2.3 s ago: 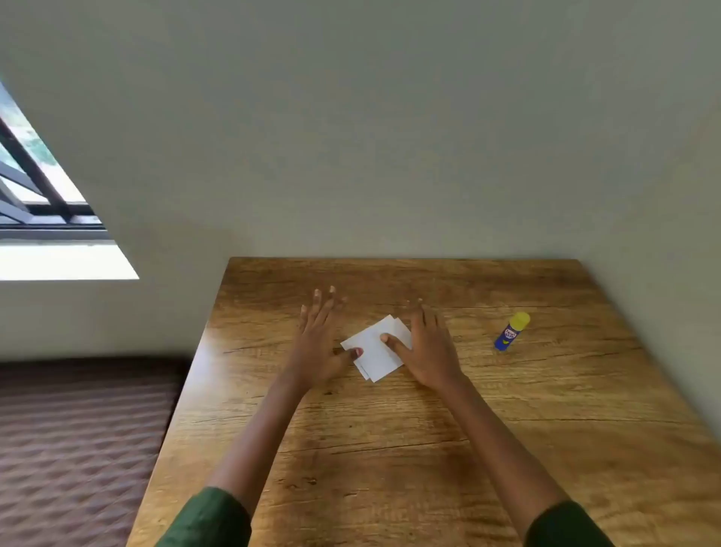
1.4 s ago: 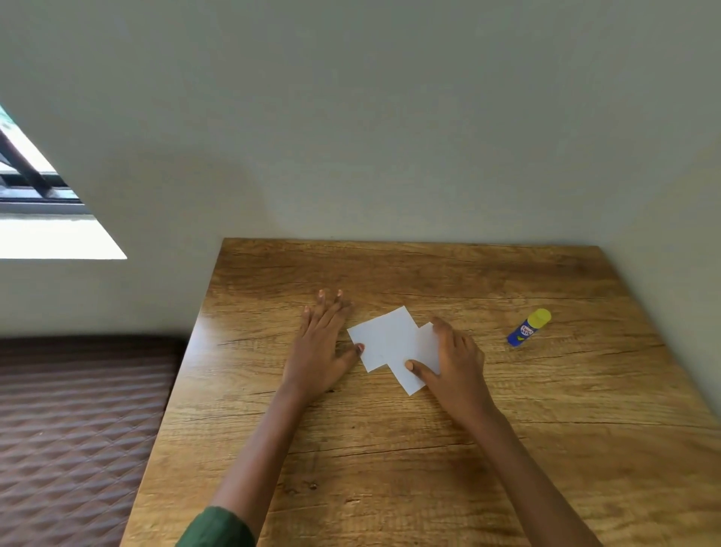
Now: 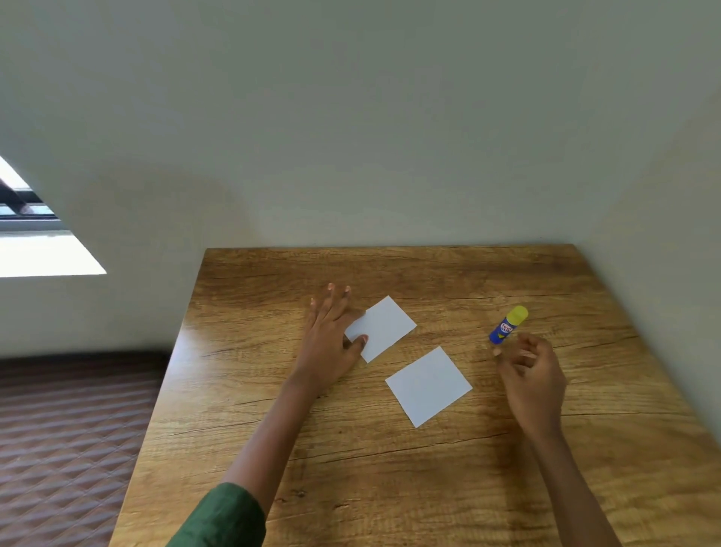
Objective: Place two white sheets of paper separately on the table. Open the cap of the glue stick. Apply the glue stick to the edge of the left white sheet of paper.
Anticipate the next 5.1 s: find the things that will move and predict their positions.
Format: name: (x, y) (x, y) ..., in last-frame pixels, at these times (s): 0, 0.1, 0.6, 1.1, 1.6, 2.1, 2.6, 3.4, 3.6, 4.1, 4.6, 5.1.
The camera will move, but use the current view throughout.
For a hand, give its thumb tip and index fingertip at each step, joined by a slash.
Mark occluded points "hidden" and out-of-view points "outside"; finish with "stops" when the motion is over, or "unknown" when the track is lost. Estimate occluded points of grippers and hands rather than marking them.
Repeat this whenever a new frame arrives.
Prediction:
blue glue stick: (505, 328) (505, 328) (500, 329) (422, 319) (402, 329) (429, 320) (427, 316) (424, 328) (426, 326) (425, 322) (412, 319) (414, 317)
yellow glue stick cap: (517, 315) (517, 315) (514, 315) (411, 296) (391, 303) (327, 291) (329, 305) stops
left hand: (365, 332)/(363, 305) (366, 329)/(365, 303) (362, 325)/(360, 301) (377, 300)/(391, 286) (394, 303)/(403, 294) (343, 288)/(336, 279) (352, 304)/(337, 286) (432, 322)/(433, 317) (437, 320)/(435, 309) (427, 314)/(432, 312) (411, 309)/(419, 308) (413, 309)/(422, 307)
right hand: (496, 349)/(517, 335) (489, 345)/(516, 326) (496, 331)/(505, 322) (421, 322)/(413, 315) (398, 336)/(394, 322) (418, 333)/(430, 316) (422, 327)/(427, 312) (412, 346)/(426, 332) (417, 343)/(438, 330) (425, 343)/(424, 331) (422, 336)/(418, 329) (415, 339)/(417, 335)

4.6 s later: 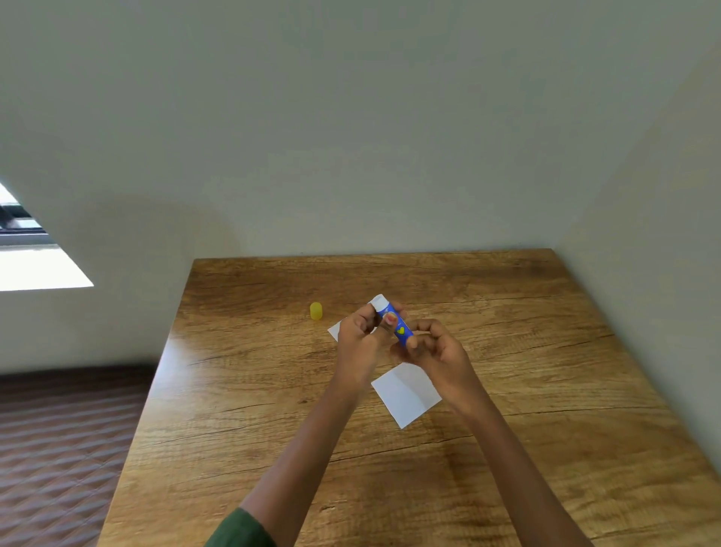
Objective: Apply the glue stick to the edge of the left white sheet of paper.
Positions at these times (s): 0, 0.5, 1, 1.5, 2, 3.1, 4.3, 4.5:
right hand: (405, 337)/(401, 332) (398, 341)/(401, 338) (404, 333)/(399, 329) (401, 334)/(395, 337) (406, 335)/(408, 327) (415, 328)/(406, 329) stops

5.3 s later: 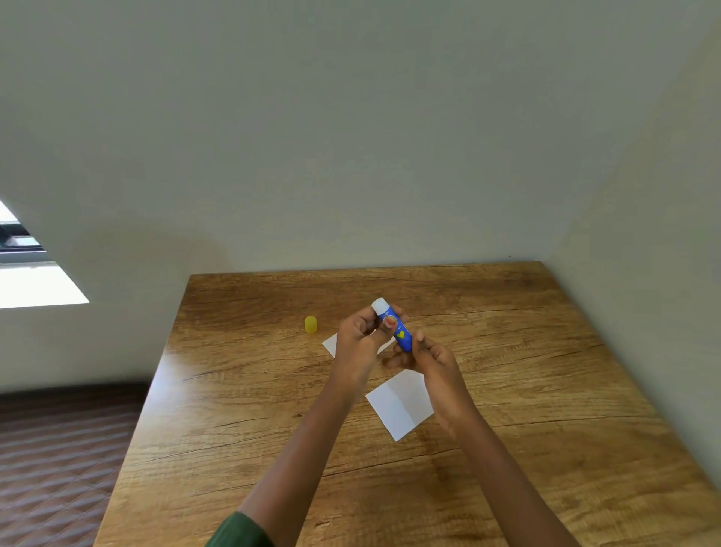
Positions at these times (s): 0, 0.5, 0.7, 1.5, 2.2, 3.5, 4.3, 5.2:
blue glue stick: (393, 325) (396, 323) (394, 323) (407, 324) (352, 331) (360, 326) (379, 316) (404, 305)
left hand: (393, 317)/(402, 313) (395, 314)/(404, 312) (394, 316)/(403, 313) (357, 335)/(348, 314) (344, 349)/(327, 323) (344, 349)/(326, 322) (337, 351)/(349, 334) (337, 345)/(356, 331)
right hand: (414, 330)/(389, 347) (412, 335)/(388, 346) (411, 334)/(392, 344) (408, 333)/(403, 319) (348, 331)/(351, 327) (353, 328)/(363, 329) (371, 317)/(385, 323) (403, 304)/(405, 305)

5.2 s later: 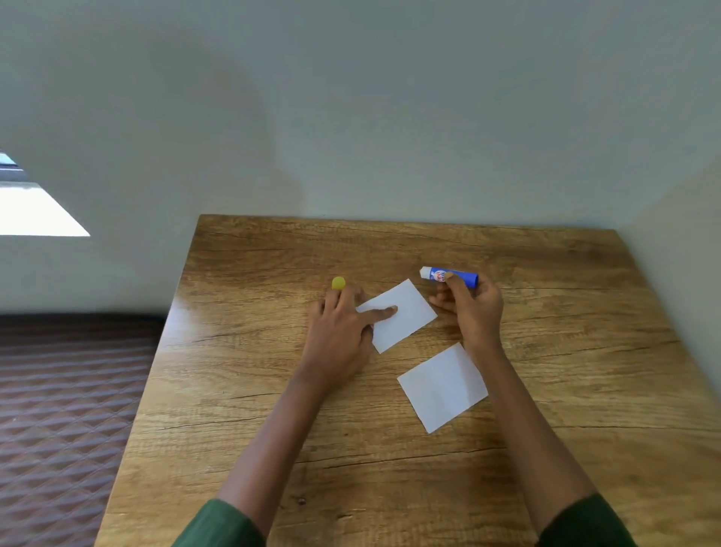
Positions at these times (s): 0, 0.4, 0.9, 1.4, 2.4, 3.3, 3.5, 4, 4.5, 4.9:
blue glue stick: (449, 276) (443, 271) (433, 267) (435, 275) (456, 302) (421, 335) (416, 337) (430, 326) (451, 309) (466, 301)
left hand: (367, 319)/(390, 302) (404, 317)/(394, 306) (402, 314)/(401, 296) (402, 314)/(400, 295) (401, 313)/(400, 294) (397, 324)/(406, 288) stops
right hand: (449, 276)/(451, 276) (437, 272)/(442, 269) (425, 273)/(432, 272) (426, 283)/(431, 279) (446, 310)/(452, 305) (410, 345)/(409, 333) (410, 349)/(407, 336) (421, 337)/(419, 324) (440, 318)/(444, 311) (456, 306)/(466, 310)

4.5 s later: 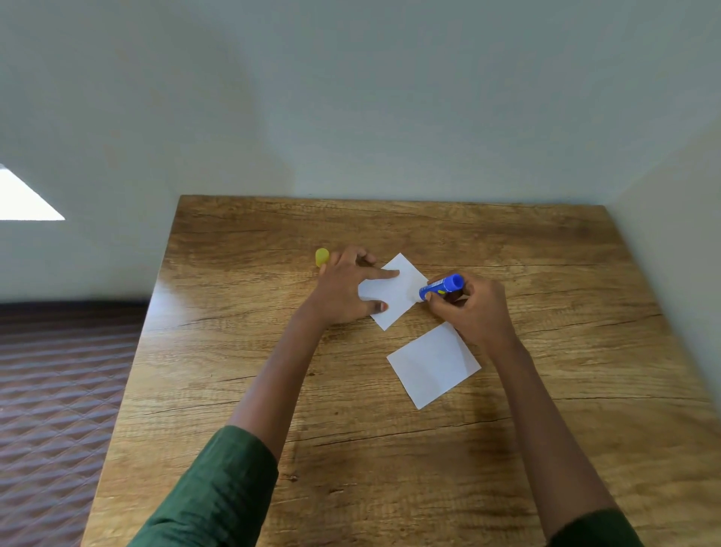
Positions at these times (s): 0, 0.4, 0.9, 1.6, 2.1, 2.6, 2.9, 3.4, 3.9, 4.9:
white paper sheet: (393, 291) (393, 291) (399, 294) (406, 280) (402, 281) (407, 282) stops
blue glue stick: (440, 288) (456, 279) (479, 282) (487, 287) (450, 298) (431, 308) (431, 309) (446, 302) (463, 297) (527, 263)
left hand: (386, 304)/(396, 267) (387, 304)/(395, 267) (399, 308)/(401, 274) (418, 294)/(415, 246) (411, 285)/(404, 239) (419, 284)/(403, 236) (418, 284)/(402, 236) (418, 284)/(402, 237) (418, 284)/(402, 238) (413, 283)/(409, 239)
right hand: (429, 296)/(433, 289) (446, 284)/(455, 288) (469, 282)/(475, 283) (476, 284)/(484, 282) (436, 300)/(441, 295) (419, 314)/(422, 307) (420, 316)/(425, 307) (434, 306)/(438, 301) (450, 298)/(458, 304) (517, 268)/(529, 254)

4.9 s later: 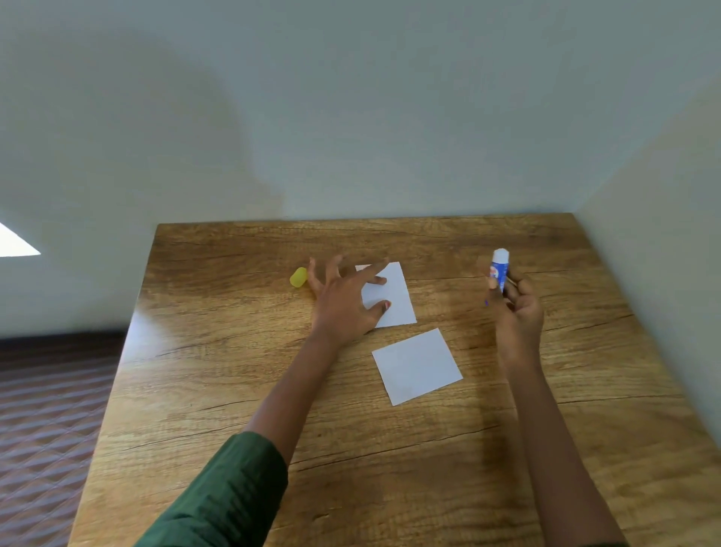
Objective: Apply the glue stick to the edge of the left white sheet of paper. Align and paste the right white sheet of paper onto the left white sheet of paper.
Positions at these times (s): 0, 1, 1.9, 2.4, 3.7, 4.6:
white paper sheet: (386, 295) (386, 299) (379, 295) (383, 290) (315, 288) (342, 292)
blue glue stick: (498, 273) (481, 261) stops
yellow glue stick cap: (299, 276) (299, 276) (299, 276) (299, 276) (299, 276) (474, 301)
left hand: (391, 298)/(385, 255) (360, 295)/(391, 255) (380, 317)/(353, 263) (383, 317)/(356, 262) (307, 294)/(296, 274) (332, 292)/(321, 275)
right hand: (489, 279)/(500, 265) (473, 276)/(484, 259) (390, 290)/(425, 271) (385, 294)/(401, 283) (327, 257)/(315, 242) (464, 302)/(471, 289)

